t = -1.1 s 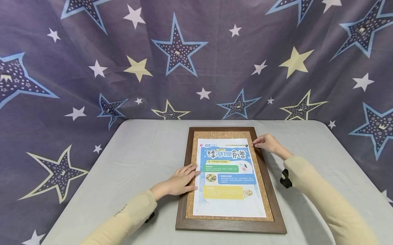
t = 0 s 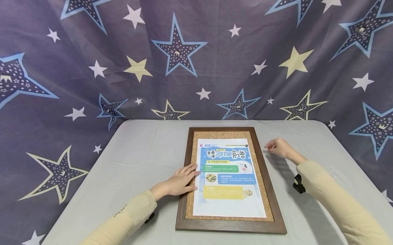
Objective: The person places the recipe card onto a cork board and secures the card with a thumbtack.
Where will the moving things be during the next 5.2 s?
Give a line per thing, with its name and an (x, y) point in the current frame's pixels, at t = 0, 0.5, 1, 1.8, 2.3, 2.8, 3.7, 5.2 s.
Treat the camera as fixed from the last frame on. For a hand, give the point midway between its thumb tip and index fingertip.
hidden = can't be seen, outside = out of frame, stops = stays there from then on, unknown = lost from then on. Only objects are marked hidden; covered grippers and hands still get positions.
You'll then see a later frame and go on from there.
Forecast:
green thumbtack: hidden hidden hidden (270, 154) (270, 155) (270, 154) (270, 153) (246, 163)
right hand: (261, 149) (265, 153) (265, 154) (265, 154) (263, 154) (263, 153) (265, 152) (241, 163)

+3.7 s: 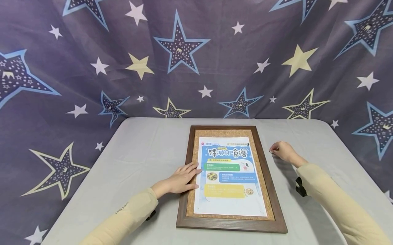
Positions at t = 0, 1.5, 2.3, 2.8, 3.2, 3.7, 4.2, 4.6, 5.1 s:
green thumbtack: (272, 152) (247, 162) (229, 176) (218, 186) (210, 195) (204, 203) (201, 207) stops
right hand: (266, 151) (242, 161) (225, 174) (215, 184) (208, 193) (202, 200) (199, 204) (196, 206) (196, 207)

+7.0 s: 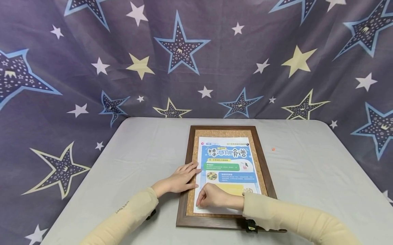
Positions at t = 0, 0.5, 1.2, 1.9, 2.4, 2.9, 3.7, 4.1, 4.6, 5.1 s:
right hand: (196, 205) (199, 202) (211, 186) (229, 168) (243, 159) (251, 154) (264, 149) (266, 149) stops

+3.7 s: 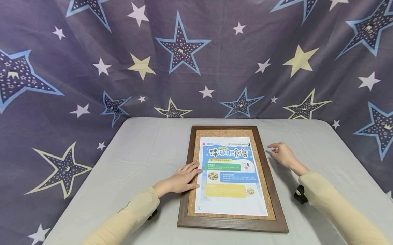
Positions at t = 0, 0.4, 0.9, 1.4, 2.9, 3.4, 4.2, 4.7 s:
orange thumbtack: (274, 149) (274, 149) (274, 149) (274, 149) (273, 154) (271, 157) (267, 165) (265, 174)
right hand: (266, 149) (268, 149) (269, 149) (269, 150) (268, 153) (268, 156) (264, 163) (261, 173)

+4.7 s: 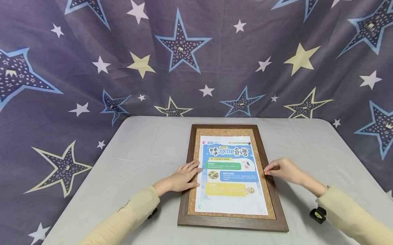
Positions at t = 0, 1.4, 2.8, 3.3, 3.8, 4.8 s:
orange thumbtack: (265, 174) (262, 203) (266, 213) stops
right hand: (261, 172) (258, 200) (261, 210) stops

